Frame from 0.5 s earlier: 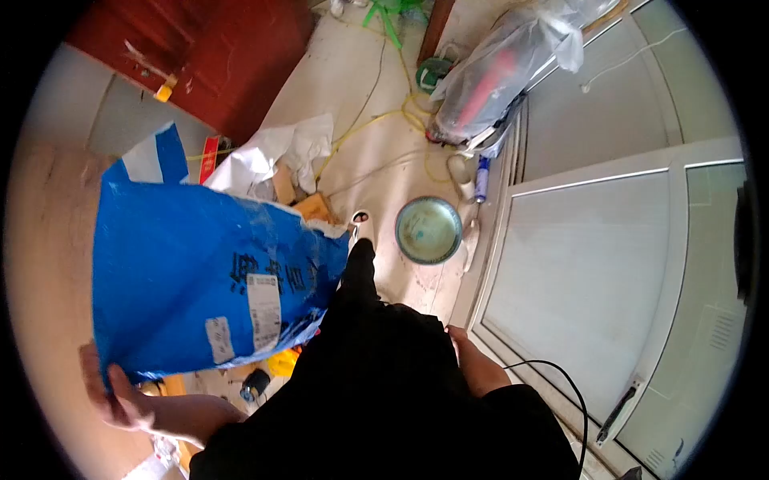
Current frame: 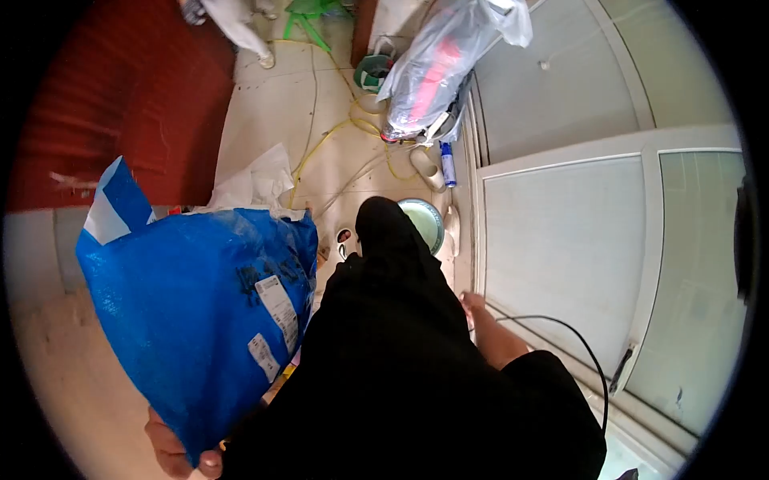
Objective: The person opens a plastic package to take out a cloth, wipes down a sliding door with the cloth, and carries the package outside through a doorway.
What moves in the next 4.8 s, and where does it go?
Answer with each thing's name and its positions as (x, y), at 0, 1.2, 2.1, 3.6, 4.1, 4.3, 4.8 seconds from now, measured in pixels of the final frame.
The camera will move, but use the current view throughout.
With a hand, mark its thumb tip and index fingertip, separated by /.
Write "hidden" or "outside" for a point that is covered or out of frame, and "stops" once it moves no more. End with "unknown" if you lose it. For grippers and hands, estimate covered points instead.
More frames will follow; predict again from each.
blue plastic package: (198, 306) (496, 24) (433, 17) outside outside outside outside
left hand: (173, 448)/(146, 455) (500, 18)/(503, 3) (324, 9)/(319, 15) outside outside outside unknown
right hand: (461, 296)/(460, 302) (500, 68)/(500, 55) (453, 12)/(463, 17) outside outside outside outside

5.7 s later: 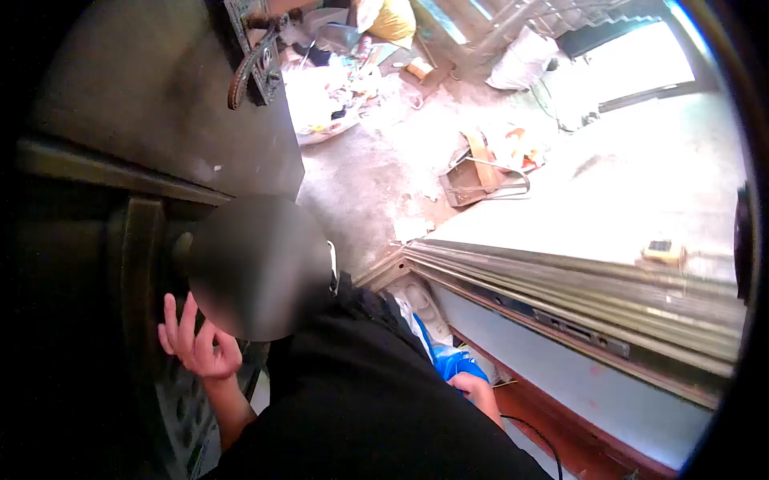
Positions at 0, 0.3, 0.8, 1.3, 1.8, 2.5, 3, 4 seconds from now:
blue plastic package: (445, 356) (453, 332) (433, 193) (405, 67) (403, 28) outside outside (168, 72)
dark embossed metal door: (132, 228) (111, 228) (61, 246) (99, 291) (181, 277) (276, 380) (320, 430) (320, 430)
left hand: (213, 319)/(210, 306) (277, 152)/(277, 136) (278, 72)/(252, 71) (263, 77)/(238, 83) (287, 75)/(268, 79) (312, 107)/(310, 113) (334, 148)/(330, 150) (144, 213)/(150, 216)
right hand: (436, 383)/(444, 381) (444, 361)/(452, 354) (435, 219)/(446, 224) (425, 79)/(435, 80) (421, 13)/(433, 14) outside outside (177, 53)/(189, 39)

